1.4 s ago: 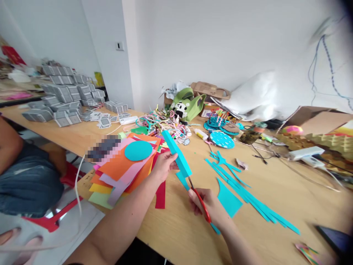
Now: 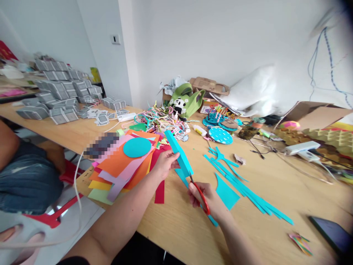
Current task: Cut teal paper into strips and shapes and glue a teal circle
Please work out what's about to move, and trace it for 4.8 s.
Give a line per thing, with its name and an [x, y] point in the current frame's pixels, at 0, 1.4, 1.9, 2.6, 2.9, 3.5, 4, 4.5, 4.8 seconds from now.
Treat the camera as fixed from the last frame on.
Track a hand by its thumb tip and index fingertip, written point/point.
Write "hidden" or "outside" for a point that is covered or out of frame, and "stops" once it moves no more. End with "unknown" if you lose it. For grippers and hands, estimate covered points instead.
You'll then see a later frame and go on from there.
long teal paper strip: [180, 155] [180, 155] [182, 156] [184, 158] [184, 159] [184, 159] [184, 161] stops
left hand: [182, 153]/[180, 155] [182, 154]/[181, 155] [184, 156]/[182, 157] [185, 157]/[184, 160] [185, 158]/[185, 161] [186, 158]/[185, 161] [187, 161]/[186, 163] stops

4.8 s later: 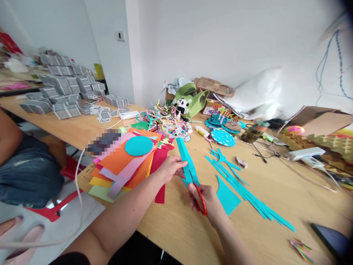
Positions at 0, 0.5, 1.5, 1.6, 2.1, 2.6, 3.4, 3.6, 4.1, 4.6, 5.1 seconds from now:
long teal paper strip: [187, 163] [187, 163] [186, 162] [185, 161] [175, 158] [182, 162] [187, 166] [187, 165] [189, 163] stops
left hand: [191, 163]/[189, 165] [192, 164]/[189, 167] [189, 161]/[186, 163] [189, 161]/[187, 162] [176, 150]/[173, 151] [186, 157]/[183, 157] [191, 162]/[188, 164] [192, 162]/[188, 164] stops
right hand: [185, 184]/[191, 200] [185, 183]/[190, 199] [183, 184]/[189, 200] [183, 185]/[189, 200] [184, 193]/[189, 207] [185, 185]/[189, 203] [188, 182]/[189, 200] [188, 182]/[188, 198] [190, 182]/[188, 198] stops

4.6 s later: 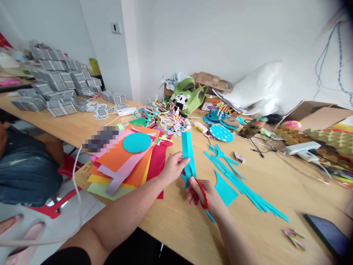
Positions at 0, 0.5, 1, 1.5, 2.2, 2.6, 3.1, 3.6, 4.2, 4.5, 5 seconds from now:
left hand: [192, 158]/[189, 162] [193, 158]/[188, 162] [191, 157]/[185, 161] [192, 159]/[187, 162] [192, 159]/[187, 162] [191, 158]/[186, 161] [192, 159]/[189, 164] [192, 162]/[189, 164] [195, 165]/[192, 166] stops

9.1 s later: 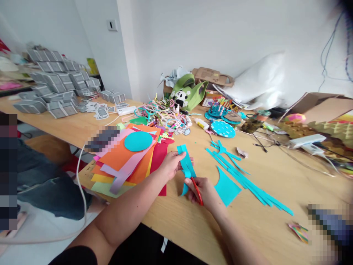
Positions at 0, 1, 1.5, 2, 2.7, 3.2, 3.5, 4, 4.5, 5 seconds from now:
left hand: [188, 152]/[190, 155] [191, 154]/[192, 157] [191, 153]/[192, 157] [193, 155]/[194, 159] [190, 153]/[192, 157] [190, 154]/[192, 157] [192, 155]/[194, 158] [192, 154]/[191, 159] [194, 158]/[189, 161] [194, 157]/[190, 161]

